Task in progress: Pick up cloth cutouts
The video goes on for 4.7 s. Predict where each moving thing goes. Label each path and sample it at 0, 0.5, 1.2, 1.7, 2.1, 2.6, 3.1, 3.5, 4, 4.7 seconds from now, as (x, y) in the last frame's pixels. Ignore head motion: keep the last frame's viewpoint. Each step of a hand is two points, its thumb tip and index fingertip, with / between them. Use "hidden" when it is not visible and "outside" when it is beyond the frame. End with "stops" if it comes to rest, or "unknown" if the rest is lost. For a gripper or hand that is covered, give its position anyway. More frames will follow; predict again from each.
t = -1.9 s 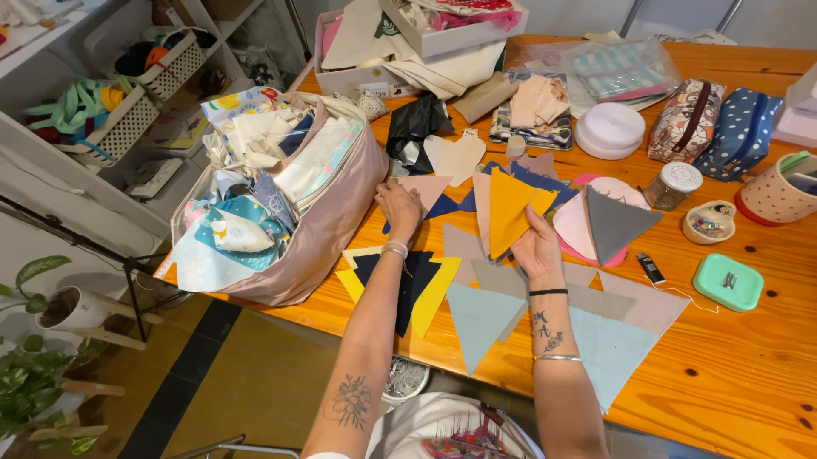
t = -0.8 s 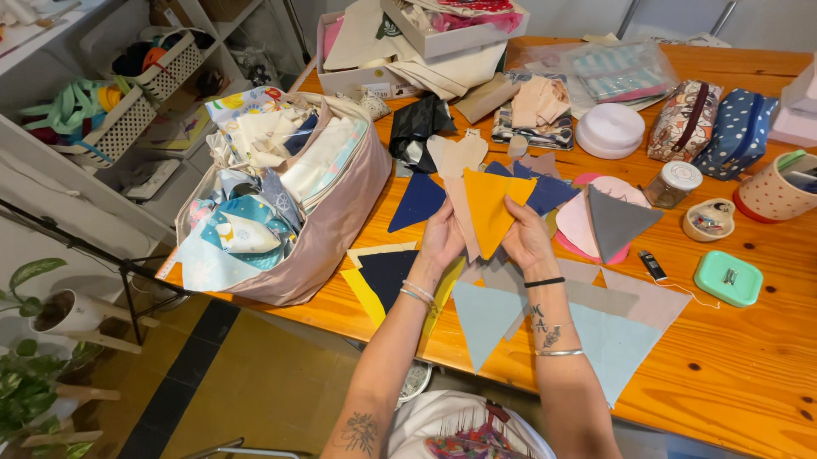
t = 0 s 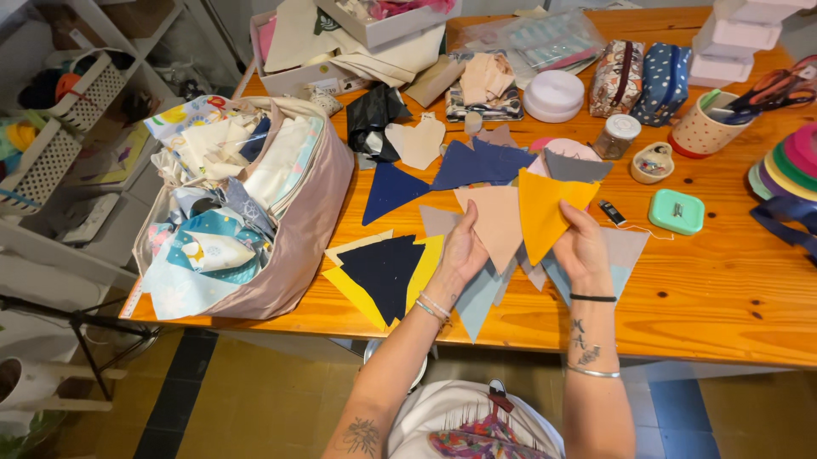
yellow cloth triangles: (549, 210) (581, 272) (607, 211) (584, 168) (573, 166) (573, 164) (570, 163) (561, 166) (556, 174) (555, 176)
peach cloth triangle: (494, 221) (526, 297) stops
blue cloth triangles: (485, 164) (485, 164) (485, 164) (487, 152) (501, 147) (509, 146) (509, 150) (507, 139) (526, 173) (522, 173)
left hand: (471, 194)/(492, 188) (516, 280)/(518, 271) (496, 236)/(486, 209) (492, 192)/(485, 155) (483, 139)/(481, 142) (484, 176)/(511, 170) (494, 159)/(470, 136) (505, 138)/(492, 122) (487, 169)/(485, 165) (476, 170)/(481, 178)
right hand: (560, 198)/(554, 189) (597, 261)/(588, 250) (631, 210)/(622, 197) (602, 161)/(594, 151) (589, 160)/(581, 152) (591, 159)/(582, 152) (587, 158)/(580, 151) (576, 161)/(568, 152) (573, 165)/(561, 158) (569, 167)/(558, 155)

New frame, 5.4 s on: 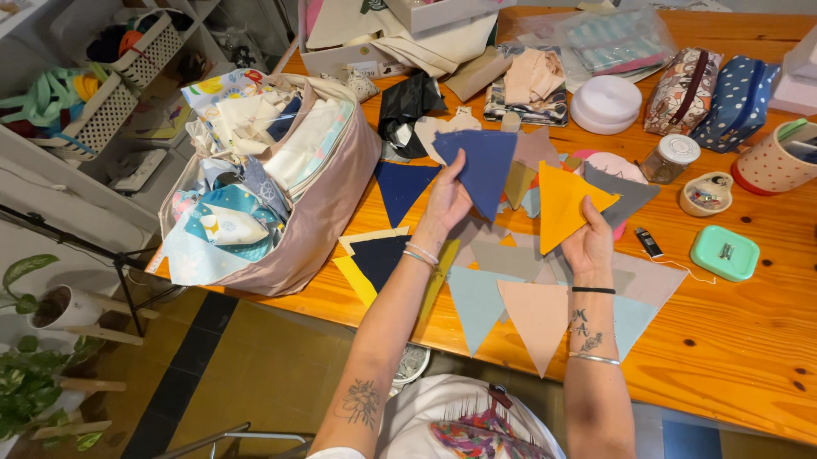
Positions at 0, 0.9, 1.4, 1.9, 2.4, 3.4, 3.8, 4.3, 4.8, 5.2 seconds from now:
yellow cloth triangles: (567, 204) (491, 166) (455, 147) (463, 149) stops
blue cloth triangles: (481, 166) (455, 172) (427, 159) stops
mauve cloth triangle: (534, 149) (534, 149) (527, 136) (520, 150) (588, 136) (630, 187) (632, 188) (646, 189) (635, 186) (641, 193)
dark gray cloth triangle: (625, 198) (625, 198) (625, 198) (625, 198) (625, 198) (625, 198) (588, 161) (618, 149) (593, 169) (598, 176)
left hand: (464, 149)/(476, 145) (476, 164)/(475, 154) (449, 146)/(443, 136) (455, 148)/(452, 138) (455, 152)/(453, 143) stops
right hand: (586, 193)/(579, 181) (535, 152)/(544, 143) (528, 155)/(533, 148) (544, 164)/(530, 167) (617, 122)/(625, 122) (595, 201)/(605, 197) (601, 199)/(604, 199) (624, 189)/(624, 189) (621, 205)/(611, 188) (605, 218)/(611, 193)

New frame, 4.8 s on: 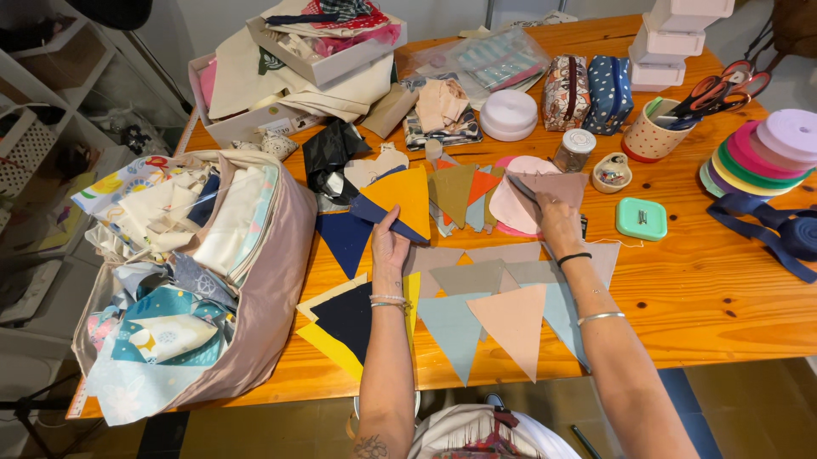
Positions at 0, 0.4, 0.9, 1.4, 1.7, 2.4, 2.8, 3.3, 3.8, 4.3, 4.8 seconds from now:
yellow cloth triangles: (401, 198) (401, 197) (402, 201) (392, 202) (373, 209) (367, 214) stops
blue cloth triangles: (373, 212) (372, 212) (372, 212) (361, 215) (340, 222) (347, 229) stops
olive cloth triangle: (453, 189) (453, 189) (448, 185) (469, 147) (502, 155) (541, 162) (513, 130) (482, 140) (420, 176) (404, 179) (402, 181)
orange cloth triangle: (483, 185) (483, 185) (483, 185) (455, 188) (458, 184) (471, 178) (456, 190) (451, 192) (410, 209) (400, 214) (398, 215)
pale taupe cloth triangle: hidden hidden hidden (426, 186) (426, 186) (426, 186) (426, 186) (426, 186) (426, 186) (450, 178) (471, 184)
left hand: (399, 203)/(393, 193) (398, 202)/(392, 191) (402, 208)/(392, 195) (391, 211)/(376, 207) (378, 209)/(333, 199) (450, 188)/(450, 185) (452, 195)/(457, 189) (461, 197)/(450, 178) (406, 180)/(404, 176) (398, 194)/(395, 186) (398, 194)/(397, 186)
right hand: (552, 209)/(538, 196) (541, 222)/(538, 199) (450, 206)/(464, 187) (485, 172)/(489, 139) (510, 179)/(521, 149) (528, 185)/(541, 158) (504, 166)/(518, 133) (485, 169)/(496, 133) (481, 190)/(490, 172) (451, 198)/(470, 166) (487, 173)/(484, 168)

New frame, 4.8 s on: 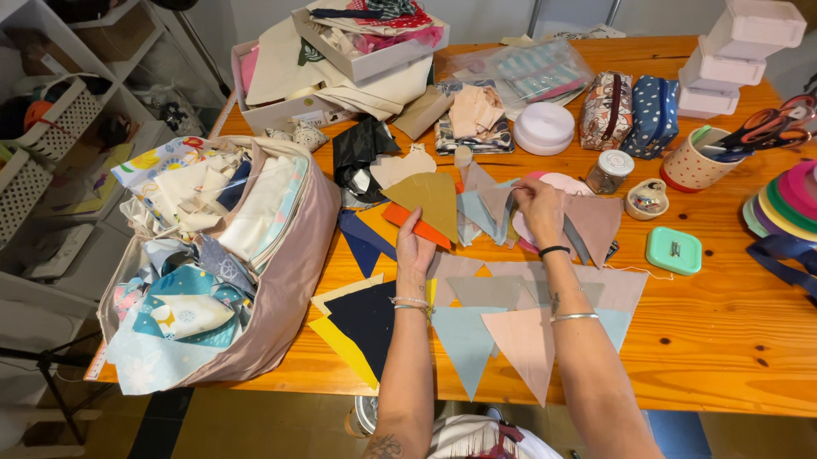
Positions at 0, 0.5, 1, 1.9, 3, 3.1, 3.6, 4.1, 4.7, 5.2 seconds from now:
olive cloth triangle: (429, 199) (440, 205) (456, 218) (428, 202) (435, 197) stops
orange cloth triangle: (419, 224) (427, 224) (450, 238) (421, 234) (426, 228) (426, 227) (423, 231) (427, 230) (428, 229) (424, 221)
pale taupe cloth triangle: (498, 201) (515, 182) (491, 230) (562, 266) (590, 279) stops
light blue cloth triangle: (476, 212) (476, 212) (476, 212) (476, 212) (501, 196) (526, 199) (565, 306) (522, 332) stops
olive cloth triangle: hidden hidden hidden hidden (490, 202) (490, 202) (490, 202) (491, 198) (494, 192) (502, 173)
left hand: (421, 203)/(421, 194) (429, 199)/(439, 192) (456, 211)/(469, 208) (404, 211)/(416, 200) (420, 201)/(425, 194) (418, 201)/(424, 193) (414, 205)/(419, 197) (420, 205)/(426, 196) (421, 202)/(430, 195) (417, 198)/(429, 189)
right hand: (515, 190)/(512, 185) (518, 187)/(528, 185) (507, 228)/(522, 225) (570, 270)/(577, 263) (512, 189)/(520, 180) (528, 183)/(536, 173) (537, 273)/(526, 261) (491, 215)/(495, 205) (495, 203)/(495, 205) (510, 175)/(507, 158)

